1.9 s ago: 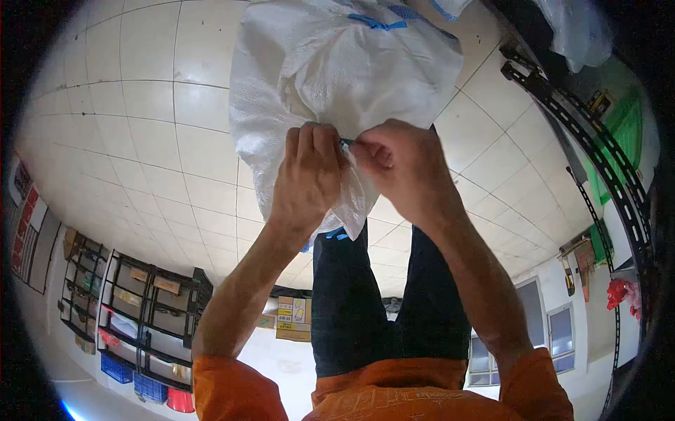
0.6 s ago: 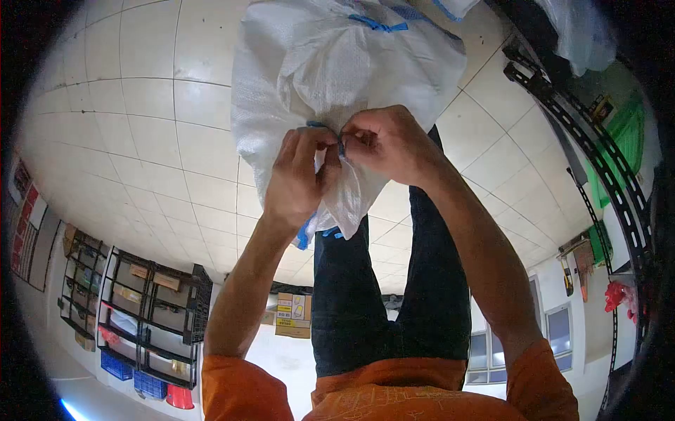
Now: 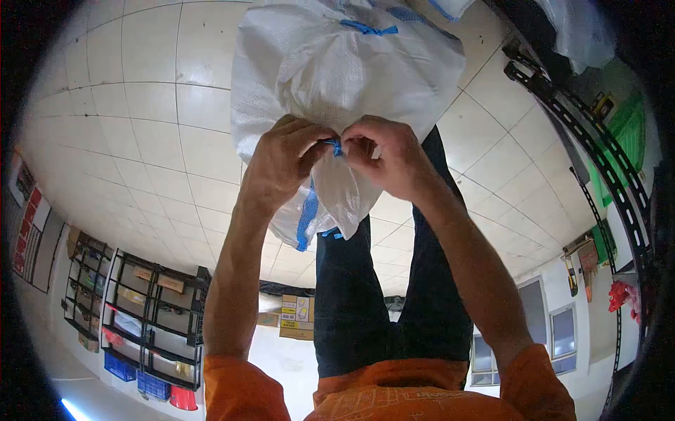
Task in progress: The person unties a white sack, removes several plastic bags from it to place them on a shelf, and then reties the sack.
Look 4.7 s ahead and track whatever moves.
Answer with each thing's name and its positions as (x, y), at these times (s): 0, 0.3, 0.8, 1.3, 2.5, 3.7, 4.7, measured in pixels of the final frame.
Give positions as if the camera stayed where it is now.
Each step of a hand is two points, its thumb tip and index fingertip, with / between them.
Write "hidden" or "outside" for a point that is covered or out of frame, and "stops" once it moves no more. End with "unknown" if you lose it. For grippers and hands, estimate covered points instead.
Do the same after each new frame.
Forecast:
white woven sack with blue ties: (343, 97) (348, 96) (345, 94) (344, 94) (340, 88) (342, 90) (349, 84)
left hand: (327, 144)/(332, 129) (331, 154)/(325, 143) (329, 159)/(332, 150) (327, 150)/(332, 138) (319, 144)/(320, 139) (322, 139)/(313, 138) (319, 136)/(328, 122)
right hand: (346, 154)/(348, 140) (344, 162)/(355, 151) (343, 159)/(351, 150) (343, 163)/(349, 143) (330, 161)/(332, 133) (328, 157)/(331, 133) (336, 137)/(336, 127)

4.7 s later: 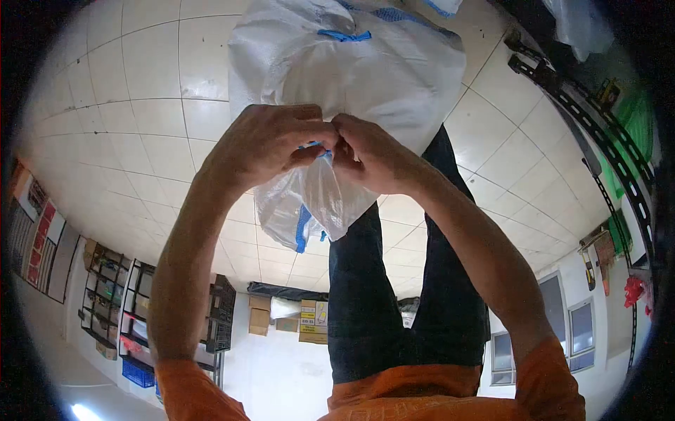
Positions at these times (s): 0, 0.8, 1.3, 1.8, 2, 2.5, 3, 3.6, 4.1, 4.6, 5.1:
white woven sack with blue ties: (343, 95) (339, 102) (342, 88) (331, 93) (283, 107) (325, 108) (353, 145) (344, 125) (337, 126) (319, 136) (331, 129)
left hand: (317, 151)/(324, 136) (297, 161)/(285, 126) (262, 135)/(276, 139) (254, 173)/(269, 163) (245, 165)/(252, 149) (290, 181)/(285, 168) (303, 205)/(304, 189) (298, 207)/(311, 194) (299, 202)/(317, 198) (285, 214)/(303, 216) (289, 209)/(307, 209)
right hand: (335, 150)/(334, 139) (350, 110)/(357, 99) (422, 109)/(424, 98) (341, 132)/(338, 125) (363, 147)/(362, 139) (373, 269)/(387, 243) unknown

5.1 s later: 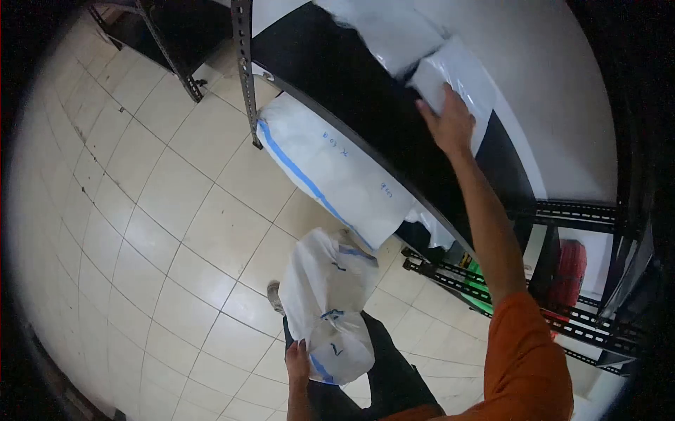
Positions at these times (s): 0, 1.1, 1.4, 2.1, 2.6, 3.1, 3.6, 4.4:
white woven sack with blue ties: (327, 303) (326, 302) (310, 307) (290, 315) (303, 289) (308, 274) (330, 303) (289, 299)
pack of clear plastic bags: (459, 89) (475, 113) (436, 171) (436, 171) (436, 171) (436, 171) (436, 171) hidden
pack of clear plastic bags: hidden hidden hidden hidden (330, 339) (351, 324) (471, 89) (464, 114)
left hand: (301, 339)/(307, 342) (291, 332)/(297, 332) (286, 325)/(292, 324) (277, 338)/(280, 333) (282, 329)/(281, 321) (291, 320)/(304, 313) (294, 333)/(297, 330) (260, 317)/(283, 321)
right hand: (419, 100)/(443, 79) (436, 85)/(451, 72) (314, 337)/(315, 328) (305, 339)/(302, 335) (354, 347)/(356, 334) (382, 322)/(384, 311) (492, 121)/(499, 101) (285, 296)/(282, 288)

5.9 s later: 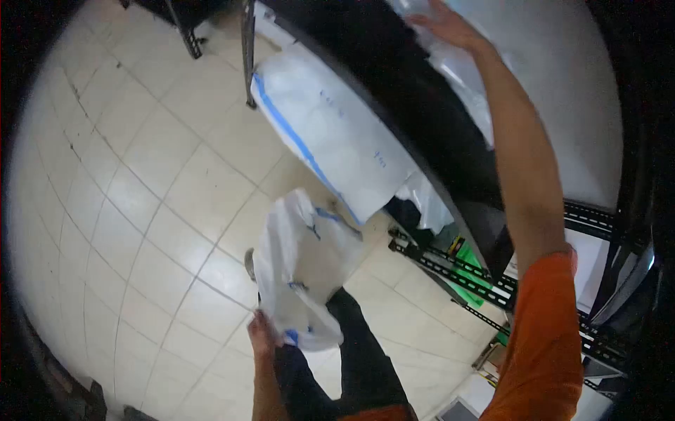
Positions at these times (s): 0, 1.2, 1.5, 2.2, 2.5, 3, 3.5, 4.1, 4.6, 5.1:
white woven sack with blue ties: (301, 268) (270, 268) (283, 262) (301, 266) (302, 267) (296, 262) (252, 267) (281, 258) (309, 323) (303, 282)
pack of clear plastic bags: (432, 21) hidden hidden (475, 5) (475, 5) (475, 5) (475, 5) (475, 5) (475, 5) hidden
pack of clear plastic bags: hidden hidden hidden (572, 145) (473, 60) (479, 60) (479, 70) stops
pack of clear plastic bags: hidden hidden hidden hidden hidden hidden hidden hidden (407, 211) outside
left hand: (256, 308)/(270, 317) (235, 298)/(254, 300) (243, 296)/(260, 301) (244, 304)/(250, 315) (251, 309)/(262, 314) (242, 302)/(255, 308) (225, 289)/(241, 289) (252, 290)/(258, 290) (275, 322)/(273, 319) (264, 321)/(270, 325)
right hand: (420, 24)/outside (277, 292)/(276, 287) (284, 295)/(281, 289) (565, 163)/(574, 156) (468, 86)/(486, 51) (450, 65)/(477, 42) (273, 280)/(272, 277) (291, 297)/(288, 292) (478, 240)/(476, 223) outside

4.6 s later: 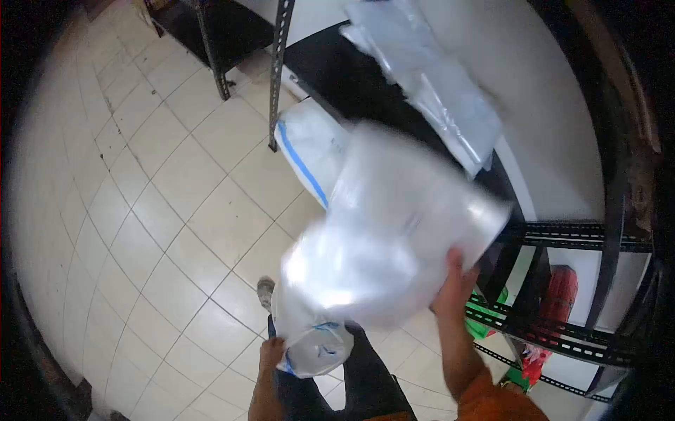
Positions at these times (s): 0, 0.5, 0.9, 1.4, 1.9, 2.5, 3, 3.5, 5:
white woven sack with blue ties: (314, 342) (312, 303) (312, 301) (306, 300) (277, 284) (286, 269) (308, 279) (300, 330) (303, 288)
pack of clear plastic bags: (395, 232) (393, 29) (390, 27) (398, 29) (413, 71) stops
pack of clear plastic bags: hidden hidden hidden hidden hidden hidden hidden (356, 239) (353, 97)
left hand: (283, 338)/(282, 336) (273, 335)/(278, 340) (273, 332)/(279, 340) (270, 331)/(275, 339) (251, 298)/(249, 298) (284, 298)/(283, 296) (297, 305)/(296, 306) (264, 316)/(268, 321) (266, 309)/(269, 312)
right hand: (449, 247)/(451, 237) (400, 44)/(429, 46) (370, 46)/(396, 27) (390, 56)/(411, 41) (278, 195)/(284, 187) (294, 291)/(292, 287) (327, 308)/(322, 299) (404, 241)/(409, 225) (330, 95)/(322, 72)

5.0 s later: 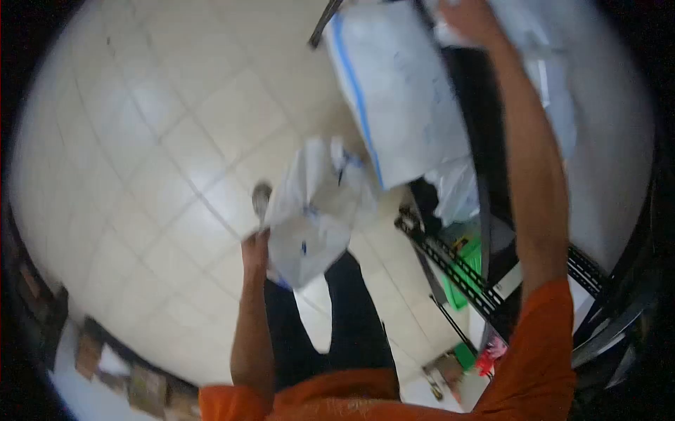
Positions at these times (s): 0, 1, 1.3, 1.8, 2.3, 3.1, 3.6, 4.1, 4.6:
white woven sack with blue ties: (314, 210) (295, 201) (314, 200) (305, 226) (322, 210) (323, 203) stops
pack of clear plastic bags: (459, 21) outside stops
pack of clear plastic bags: hidden hidden (313, 251) (456, 148) (559, 68) (461, 4) outside (453, 2) (469, 19)
left hand: (267, 227)/(268, 230) (275, 227)/(285, 230) (273, 221)/(271, 217) (278, 232)/(283, 229) (277, 241)/(282, 234) (279, 227)/(282, 222) (282, 229)/(284, 224) stops
right hand: (437, 5)/outside (312, 236)/(311, 227) (332, 267)/(332, 239) (542, 234)/(532, 199) (624, 119)/(610, 97) (488, 67)/(495, 30) (514, 65)/(518, 29) (503, 15)/(536, 46) (484, 42)/(492, 59)

